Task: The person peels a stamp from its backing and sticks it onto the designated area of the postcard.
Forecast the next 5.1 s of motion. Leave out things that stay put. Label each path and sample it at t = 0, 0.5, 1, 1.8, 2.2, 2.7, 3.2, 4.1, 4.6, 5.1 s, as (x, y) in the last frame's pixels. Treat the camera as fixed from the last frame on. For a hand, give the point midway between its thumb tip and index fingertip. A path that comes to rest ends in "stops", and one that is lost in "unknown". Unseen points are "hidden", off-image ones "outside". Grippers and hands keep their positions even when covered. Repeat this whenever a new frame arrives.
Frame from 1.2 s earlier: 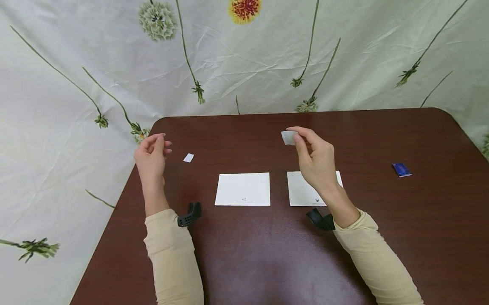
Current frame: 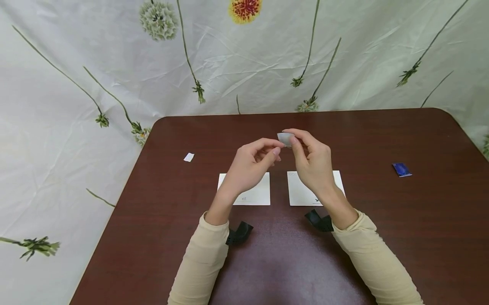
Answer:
blue postage stamp: (285, 139) (281, 138) (276, 139) (278, 141) (282, 145) (274, 146) (274, 147) (275, 149) (269, 154) (266, 168)
left hand: (270, 150) (271, 148) (268, 143) (267, 147) (268, 150) (261, 146) (261, 146) (264, 148) (252, 176) (248, 197)
right hand: (278, 135) (273, 138) (266, 142) (267, 138) (269, 140) (269, 140) (270, 141) (268, 146) (263, 151) (259, 164)

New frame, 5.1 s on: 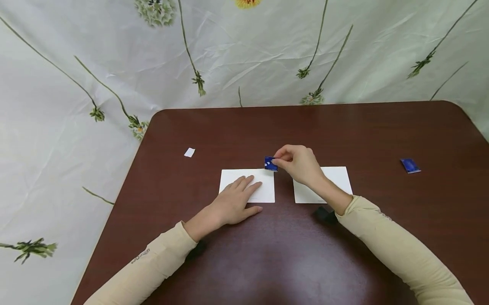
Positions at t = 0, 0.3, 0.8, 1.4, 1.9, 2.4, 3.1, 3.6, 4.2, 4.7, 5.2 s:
blue postage stamp: (271, 164) (271, 173) (267, 176) stops
right hand: (264, 160) (263, 170) (260, 174) (259, 171) (259, 172) (259, 172) (260, 170) (252, 160) (254, 159) (255, 165) (257, 162)

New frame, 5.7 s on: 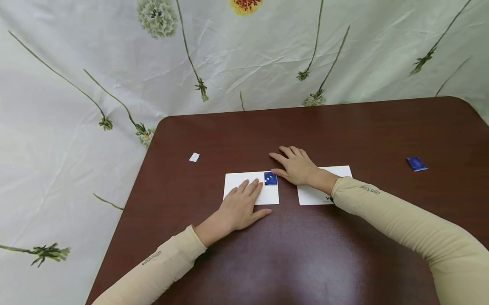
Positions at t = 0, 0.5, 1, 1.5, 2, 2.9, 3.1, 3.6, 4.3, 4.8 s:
blue postage stamp: (416, 164) (416, 164) (416, 164) (416, 164) hidden hidden hidden hidden (335, 143) (323, 141)
left hand: (257, 196) (264, 177) (291, 169) (316, 169) (344, 171) (349, 173) (350, 174) (347, 171) (317, 141) (310, 137)
right hand: (262, 162) (269, 147) (315, 131) (362, 138) (391, 157) (402, 163) (404, 164) (393, 138) (325, 136) (316, 128)

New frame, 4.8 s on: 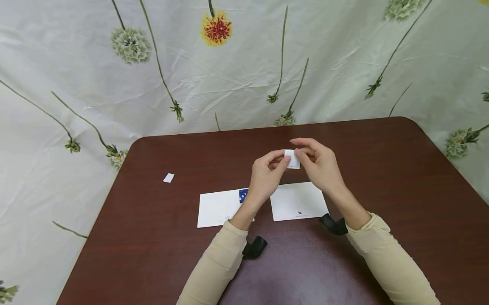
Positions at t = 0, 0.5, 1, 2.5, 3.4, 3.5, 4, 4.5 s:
blue postage stamp: (292, 158) (283, 155) (274, 154) stops
left hand: (279, 155) (270, 149) (260, 144) (265, 149) (262, 147) (263, 147) (270, 154) (269, 159)
right hand: (284, 147) (274, 147) (265, 157) (270, 154) stops

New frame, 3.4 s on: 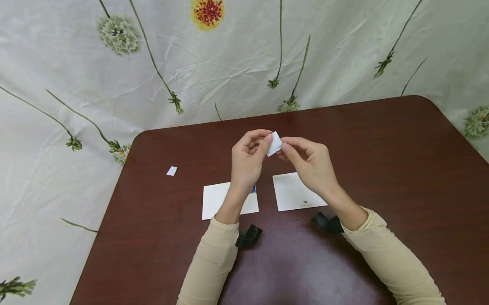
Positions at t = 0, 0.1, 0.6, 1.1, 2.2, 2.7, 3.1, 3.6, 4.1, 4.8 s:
blue postage stamp: (274, 144) (275, 144) (279, 140) (277, 143) (277, 153) stops
left hand: (261, 136) (262, 137) (270, 144) (269, 149) (267, 152) stops

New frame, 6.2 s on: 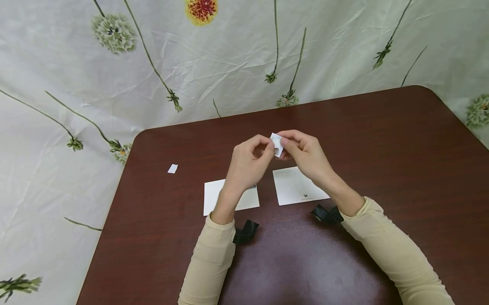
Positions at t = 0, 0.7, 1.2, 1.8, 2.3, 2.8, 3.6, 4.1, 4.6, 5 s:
small white backing paper: hidden hidden (270, 144) (267, 143) (258, 136) (218, 127) (185, 141) (180, 165) (177, 167) (177, 168)
left hand: (263, 147) (263, 148) (262, 148) (258, 147) (246, 143) (208, 134) (177, 146) (170, 166) (162, 172) (158, 152)

